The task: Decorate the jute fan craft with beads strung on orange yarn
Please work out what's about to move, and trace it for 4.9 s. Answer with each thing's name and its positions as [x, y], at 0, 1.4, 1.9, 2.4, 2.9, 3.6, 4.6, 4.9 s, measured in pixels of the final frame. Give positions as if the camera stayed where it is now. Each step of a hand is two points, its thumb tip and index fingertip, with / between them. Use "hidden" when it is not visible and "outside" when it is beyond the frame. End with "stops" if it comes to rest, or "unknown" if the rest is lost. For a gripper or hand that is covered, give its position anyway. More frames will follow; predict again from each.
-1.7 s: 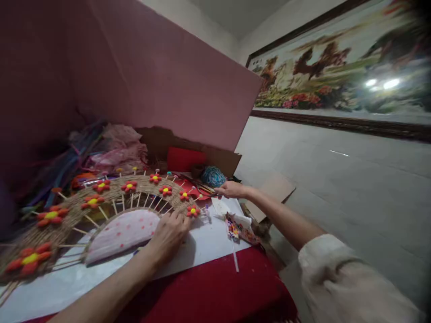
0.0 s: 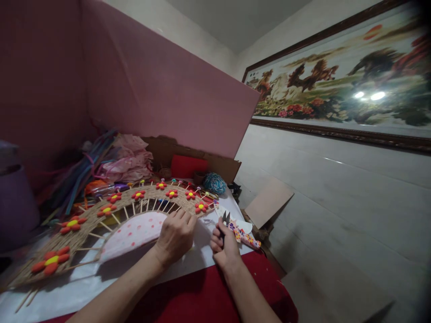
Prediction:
jute fan with red flowers: [126, 210] [153, 187] [166, 179] [162, 161] [155, 153] [157, 155] stops
dark thread snips: [224, 225] [234, 240] [214, 235] [169, 254] [169, 233] [167, 242] stops
left hand: [190, 222]/[193, 226] [164, 227]/[163, 222] [136, 181]/[141, 177] [137, 156]/[141, 154] [126, 152]/[127, 148] [128, 154]/[132, 151] stops
right hand: [217, 215]/[216, 227] [225, 236]/[216, 232] [220, 232]/[210, 249] [175, 254]/[180, 270] [169, 232]/[171, 246] [170, 232]/[156, 252] [167, 234]/[154, 257] [165, 235]/[153, 257]

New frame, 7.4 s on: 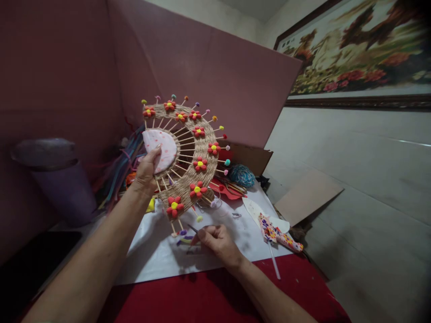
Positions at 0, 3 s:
right hand: [198, 231]/[191, 247] [206, 225]/[192, 240]

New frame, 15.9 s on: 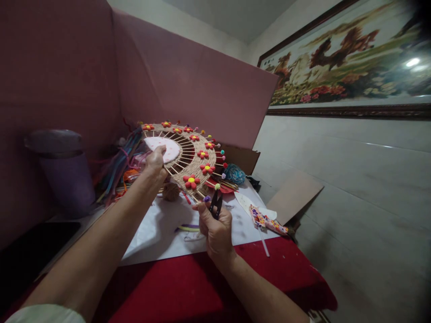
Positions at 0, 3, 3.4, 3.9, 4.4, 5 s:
jute fan with red flowers: [185, 148] [185, 144] [186, 143] [190, 126] [181, 163] [180, 180]
dark thread snips: [216, 205] [240, 206] [220, 201] [228, 206] stops
left hand: [166, 147]/[168, 144] [166, 143]/[164, 143] [167, 143]/[165, 143] [174, 136]/[176, 132] [189, 192]/[184, 189] [192, 203]/[188, 200]
right hand: [200, 203]/[195, 212] [232, 204]/[233, 204] [226, 204]/[220, 202] [199, 225]/[201, 226] [181, 275]/[199, 259] [188, 265]/[202, 258]

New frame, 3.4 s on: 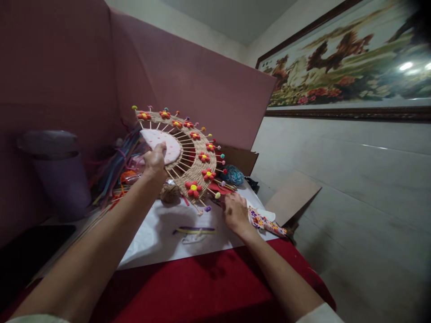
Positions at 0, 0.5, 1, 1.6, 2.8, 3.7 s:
jute fan with red flowers: [185, 144] [188, 126] [180, 164] [178, 181] [184, 188] [185, 187]
dark thread snips: [219, 202] [227, 207] stops
left hand: [166, 143]/[164, 143] [173, 137]/[174, 132] [188, 193]/[182, 190] [190, 204]/[186, 202] [192, 202]/[193, 197] [189, 199]/[191, 195]
right hand: [225, 205]/[219, 203] [198, 226]/[199, 227] [179, 278]/[197, 261] [186, 268]/[200, 261] [211, 211]/[209, 213] [207, 215]/[205, 216]

